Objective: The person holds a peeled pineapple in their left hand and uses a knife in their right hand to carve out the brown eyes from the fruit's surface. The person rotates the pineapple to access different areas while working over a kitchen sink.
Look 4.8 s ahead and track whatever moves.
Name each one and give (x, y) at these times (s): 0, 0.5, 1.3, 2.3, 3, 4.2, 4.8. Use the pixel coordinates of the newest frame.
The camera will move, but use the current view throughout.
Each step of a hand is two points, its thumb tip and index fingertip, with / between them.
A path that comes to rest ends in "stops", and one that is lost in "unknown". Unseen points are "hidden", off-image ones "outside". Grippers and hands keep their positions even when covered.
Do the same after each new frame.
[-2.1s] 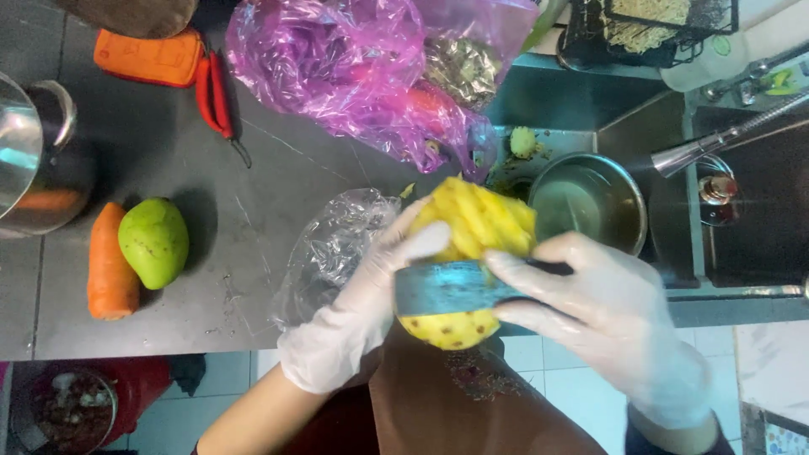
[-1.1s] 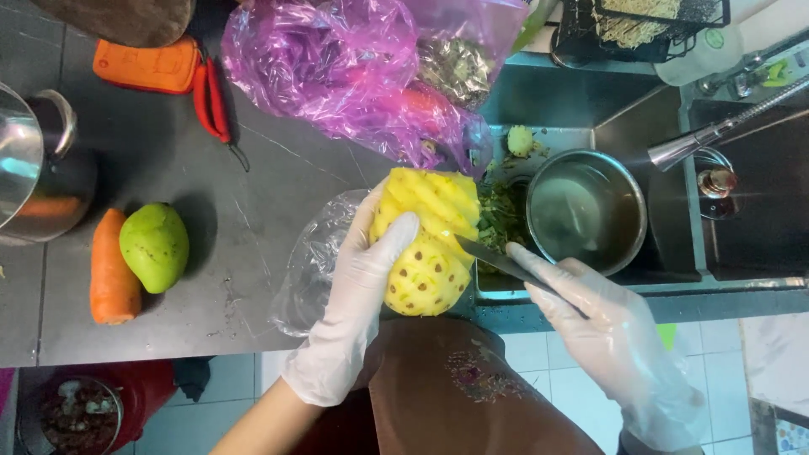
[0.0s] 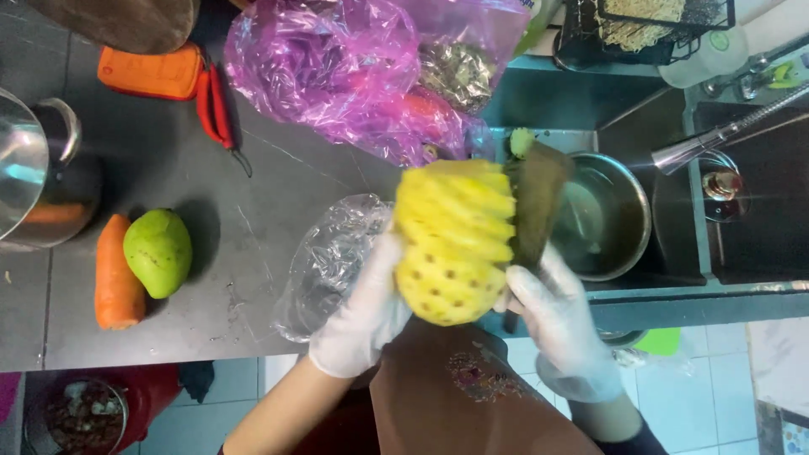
peeled yellow pineapple: (453, 241) (424, 232) (418, 231) (415, 225) (398, 214) (426, 215) (446, 239)
broad-bladed kitchen knife: (536, 212) (505, 247) (486, 259) (459, 231) (459, 251) (541, 199) (516, 266)
left hand: (388, 245)/(435, 188) (356, 213)/(424, 193) (353, 218)/(409, 197) (355, 204)/(415, 178) (331, 208)/(382, 174) (373, 173)/(407, 178) (425, 207)/(421, 191)
right hand: (513, 274)/(504, 230) (538, 297)/(524, 291) (514, 309)/(503, 301) (485, 282)/(490, 322) (497, 294)/(495, 275) (498, 250)/(510, 213) (505, 273)/(507, 249)

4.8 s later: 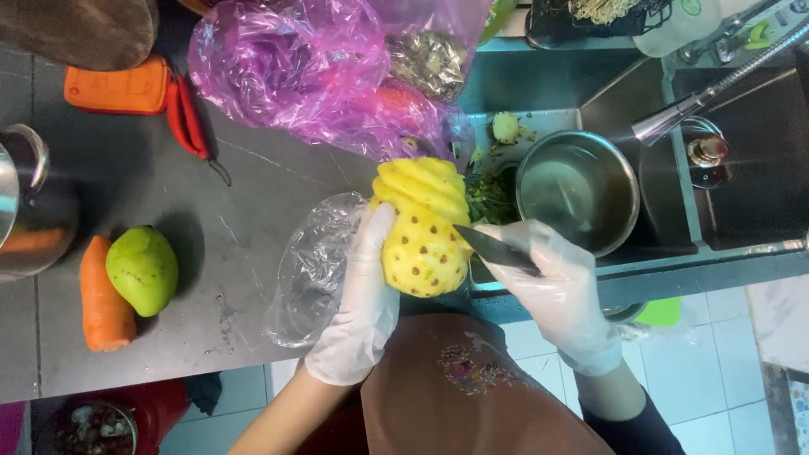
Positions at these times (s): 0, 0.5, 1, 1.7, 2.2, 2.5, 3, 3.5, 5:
peeled yellow pineapple: (422, 227) (417, 225) (412, 227) (410, 225) (423, 235) (420, 232) (419, 235) (419, 235) (431, 245)
broad-bladed kitchen knife: (494, 249) (517, 189) (470, 216) (475, 211) (473, 197) (467, 206) (475, 221) (458, 208) (469, 219)
left hand: (394, 196)/(395, 182) (374, 205)/(393, 186) (363, 207)/(390, 189) (367, 203)/(392, 173) (390, 214)/(404, 185) (384, 207)/(405, 185) (381, 208)/(402, 190) (380, 210)/(402, 194) (373, 249)/(426, 204)
right hand: (484, 256)/(483, 233) (532, 242)/(552, 199) (505, 259)/(488, 281) (502, 261)/(479, 288) (499, 246)/(481, 271) (494, 247)/(487, 284) (508, 265)/(490, 295) (493, 264)/(493, 255) (515, 271)/(513, 259)

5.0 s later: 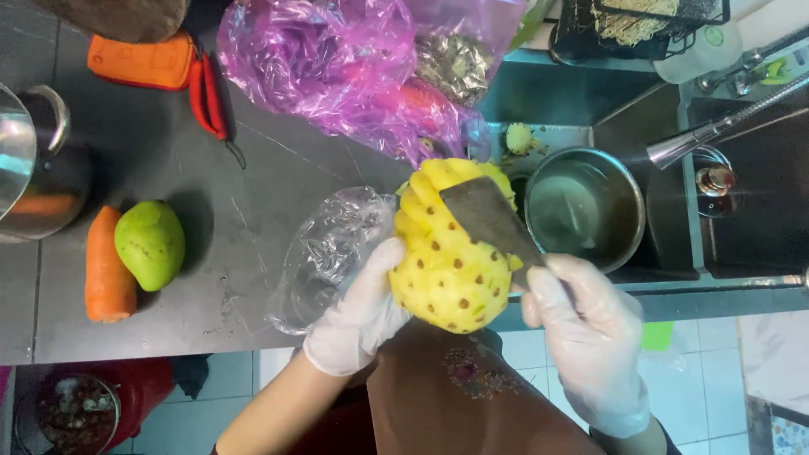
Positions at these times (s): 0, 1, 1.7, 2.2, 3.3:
peeled yellow pineapple: (453, 246) (430, 233) (450, 242) (451, 243) (456, 256)
broad-bladed kitchen knife: (492, 225) (494, 270) (483, 250) (477, 243) (605, 213)
left hand: (397, 245)/(449, 206) (373, 222)/(419, 198) (413, 235)/(448, 200) (426, 235)/(440, 198) (424, 223)/(443, 211)
right hand: (534, 281)/(533, 268) (536, 303)/(540, 276) (504, 289)/(510, 259) (512, 294)/(501, 260) (605, 255)/(566, 255)

